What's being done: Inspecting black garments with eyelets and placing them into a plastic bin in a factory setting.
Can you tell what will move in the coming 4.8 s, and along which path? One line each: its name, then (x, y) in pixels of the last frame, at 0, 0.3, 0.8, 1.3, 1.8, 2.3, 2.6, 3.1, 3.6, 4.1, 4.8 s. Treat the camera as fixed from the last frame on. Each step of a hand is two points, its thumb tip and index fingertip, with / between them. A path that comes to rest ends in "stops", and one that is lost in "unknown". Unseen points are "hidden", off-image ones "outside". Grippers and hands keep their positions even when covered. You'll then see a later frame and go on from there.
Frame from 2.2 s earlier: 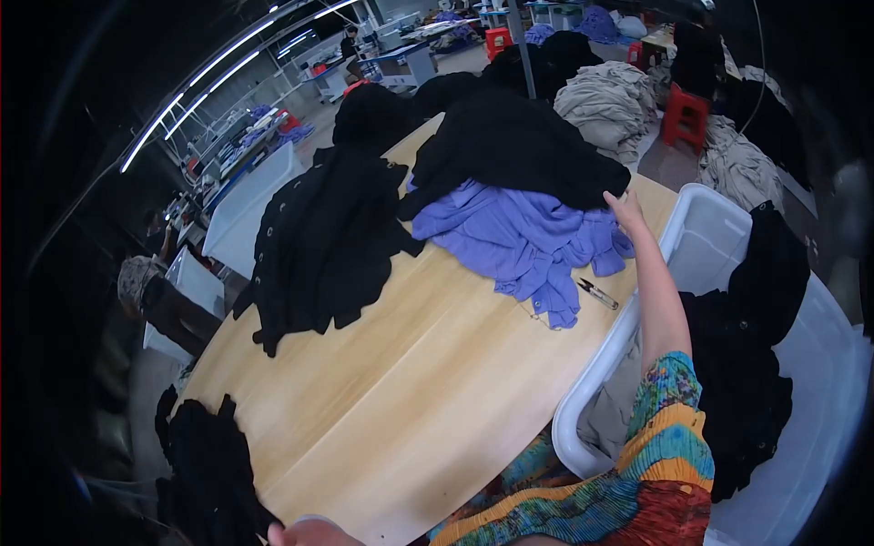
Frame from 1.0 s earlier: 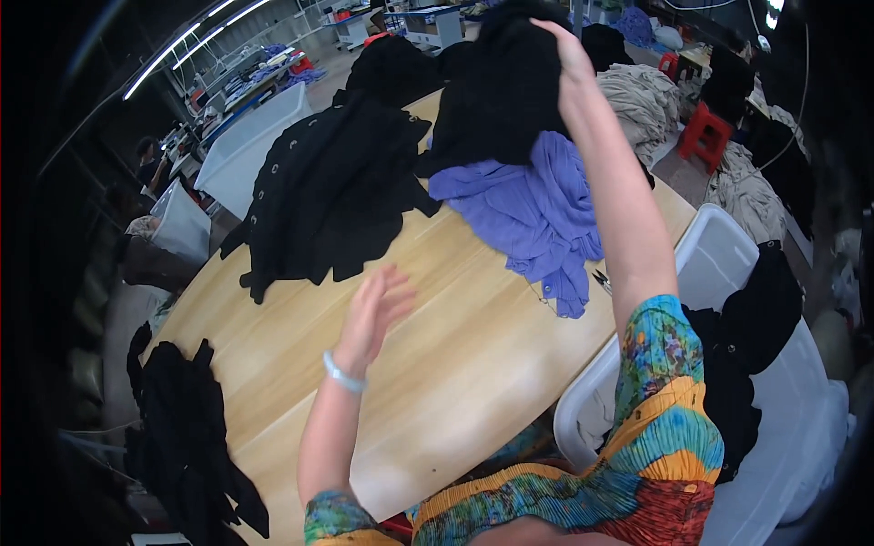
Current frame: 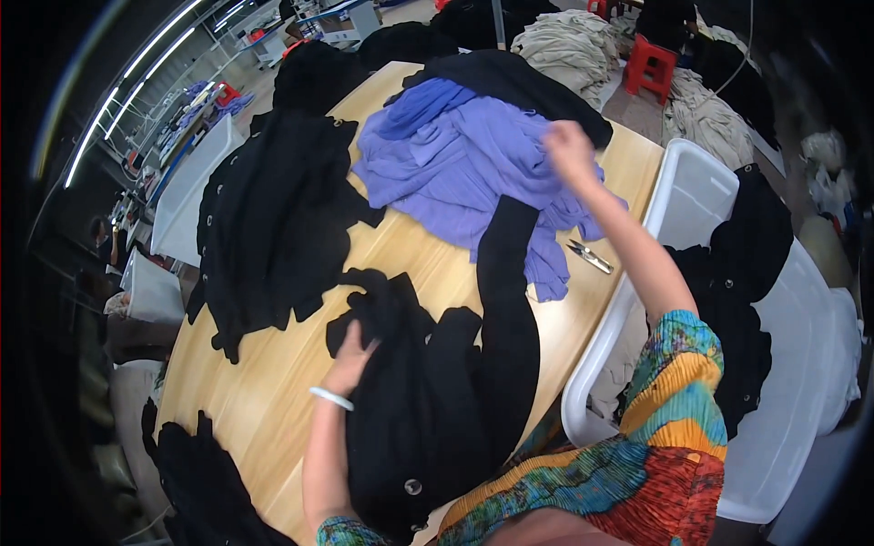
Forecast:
black buttoned cardigan: (423, 403) outside outside outside outside outside outside hidden hidden hidden hidden
black buttoned cardigan: (519, 82) (524, 89) (525, 73) (182, 309) (330, 498) (366, 458) (334, 449) (386, 488) (387, 482) (390, 536) (395, 504)
left hand: (386, 333)/(361, 317) (455, 352)/(429, 316) (432, 352)/(411, 319) (388, 434)/(387, 417) (311, 493)/(347, 469) (389, 499)/(380, 486) (261, 482)/(251, 465) (343, 500)/(339, 494) (332, 488)/(350, 482) (282, 489)/(305, 480) (384, 480)/(384, 480)
right hand: (541, 150)/(546, 145) (596, 148)/(619, 135) (595, 21)/(589, 28) unknown

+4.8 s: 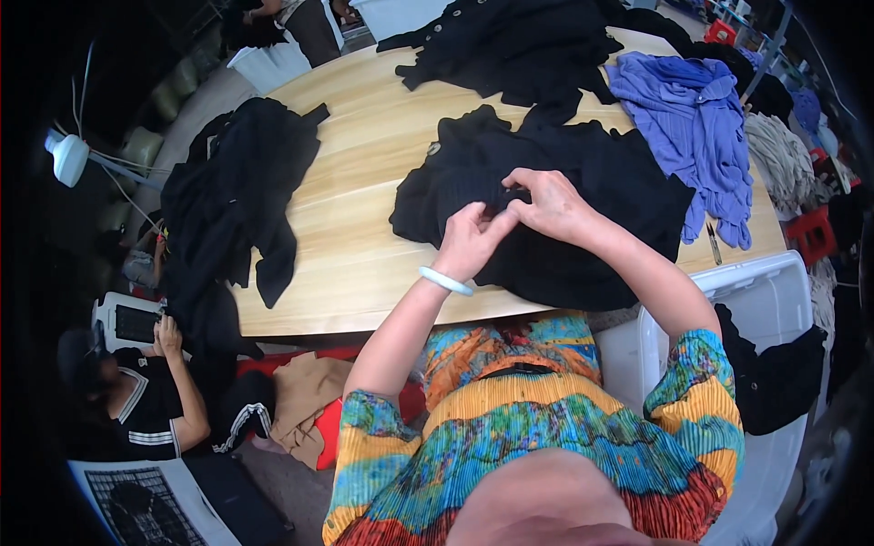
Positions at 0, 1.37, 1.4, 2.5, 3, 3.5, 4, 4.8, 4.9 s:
black buttoned cardigan: (553, 205) (524, 221) (522, 220) (524, 219) (535, 213) (546, 206) (563, 198) (571, 199) (571, 203)
left hand: (511, 213)/(497, 222) (466, 289)/(461, 257) (464, 295)/(459, 261) (430, 274)/(430, 287) (489, 233)/(474, 217) (490, 216)/(475, 205) (477, 219)/(479, 216) (475, 235)/(479, 210) (476, 237)/(480, 213)
right hand: (517, 202)/(513, 183) (466, 217)/(473, 217) (463, 197)/(472, 198) (554, 206)/(553, 199) (506, 260)/(504, 251) (517, 229)/(512, 225) (499, 237)/(492, 235) stops

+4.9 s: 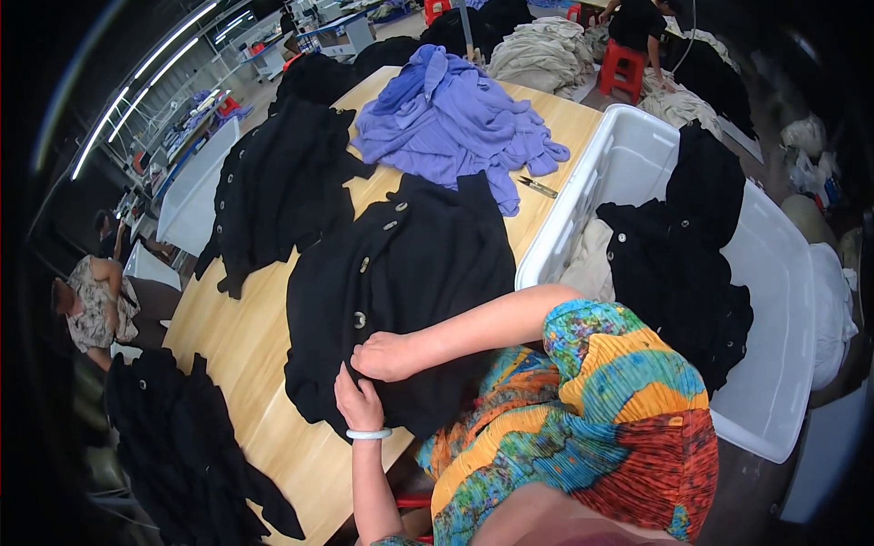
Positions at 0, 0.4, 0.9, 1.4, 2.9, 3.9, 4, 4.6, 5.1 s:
black buttoned cardigan: (396, 289) (373, 316) (380, 325) (399, 290) (394, 287) (383, 330) (384, 329) (394, 322) (391, 324)
left hand: (359, 379)/(345, 361) (342, 374)/(327, 355) (359, 391)/(343, 373) (373, 339)/(358, 333) (371, 342)/(368, 344) (347, 356)/(337, 341) (349, 360)/(339, 343) (390, 313)/(370, 308) (374, 303)/(363, 310)
right hand: (371, 370)/(370, 364) (361, 357)/(357, 357) (397, 333)/(391, 327) (393, 338)/(390, 338) (380, 339)/(383, 330) (371, 341)/(363, 330) (379, 335)/(370, 324) (416, 293)/(410, 291) (406, 270)/(394, 263)

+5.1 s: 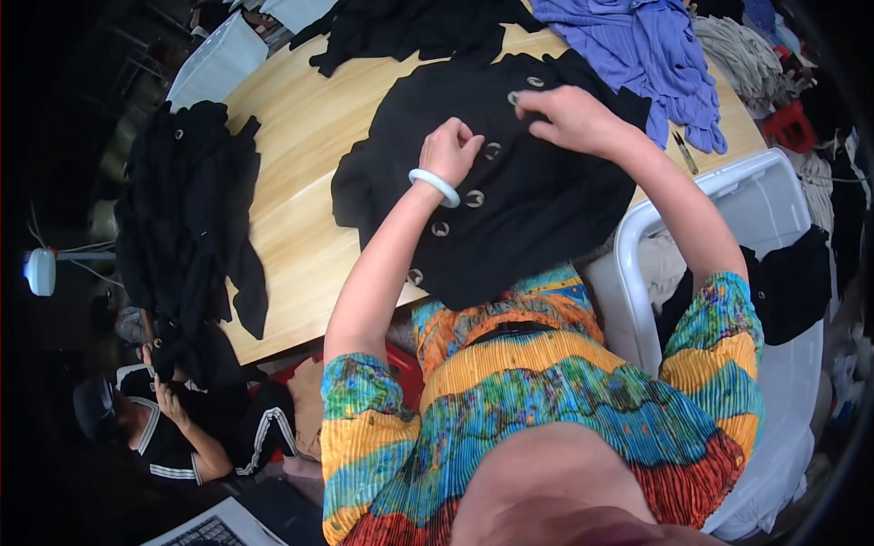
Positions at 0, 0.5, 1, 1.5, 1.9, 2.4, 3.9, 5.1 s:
left hand: (482, 141)/(466, 142) (490, 114)/(482, 119) (495, 131)/(490, 127) (509, 152)/(498, 133) (504, 153)/(500, 136) (484, 157)/(489, 140) (487, 124)/(483, 126) (488, 141)/(487, 131)
right hand: (542, 130)/(534, 117) (523, 156)/(524, 151) (523, 152)/(514, 145) (527, 148)/(520, 136) (519, 151)/(516, 142) (516, 155)/(505, 144) (536, 156)/(534, 154) (533, 166)/(520, 152)

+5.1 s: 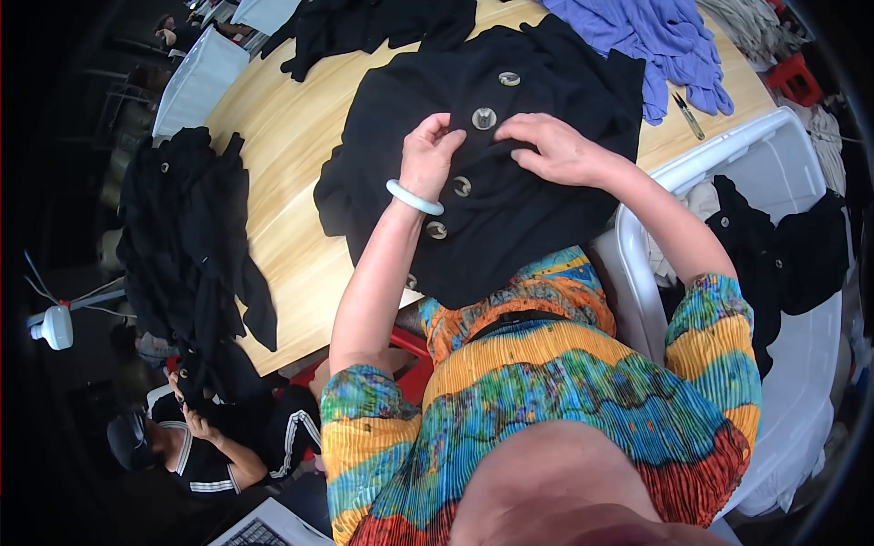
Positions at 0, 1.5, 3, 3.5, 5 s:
black buttoned cardigan: (481, 161) (483, 159) (482, 157) (480, 149) (457, 155)
left hand: (466, 130)/(464, 119) (496, 126)/(484, 116) (490, 111)/(466, 93) (484, 86)/(473, 84) (543, 121)/(522, 113)
right hand: (517, 152)/(501, 138) (517, 125)/(511, 121) (544, 139)/(535, 128) (524, 109)/(514, 96) (548, 109)/(534, 92)

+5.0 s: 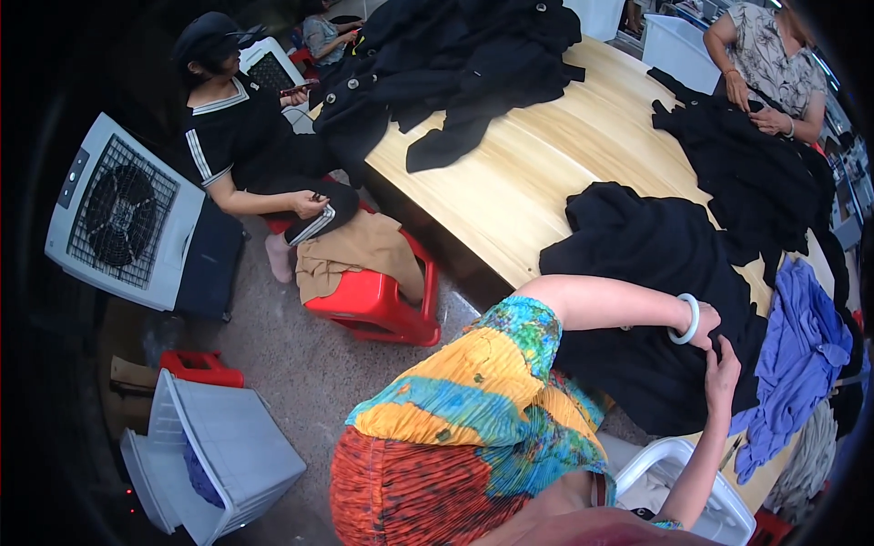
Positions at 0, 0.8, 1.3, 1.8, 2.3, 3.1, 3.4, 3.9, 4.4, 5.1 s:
black buttoned cardigan: hidden hidden hidden hidden (651, 277) (663, 292) (676, 284) (693, 290) (696, 291) (702, 297)
black buttoned cardigan: (655, 293) (664, 321) (696, 342) (721, 458) outside hidden hidden hidden hidden hidden
left hand: (702, 351)/(700, 331) (696, 324)/(703, 322) (718, 272)/(719, 272) (721, 278)/(739, 260) (668, 267)/(673, 260) (598, 223)/(588, 239) (663, 168)/(666, 173) (736, 154)/(734, 148) (744, 149)/(742, 147) (668, 195)/(665, 214)
right hand: (714, 351)/(722, 336) (706, 348)/(710, 342) (672, 318)/(701, 307) unknown

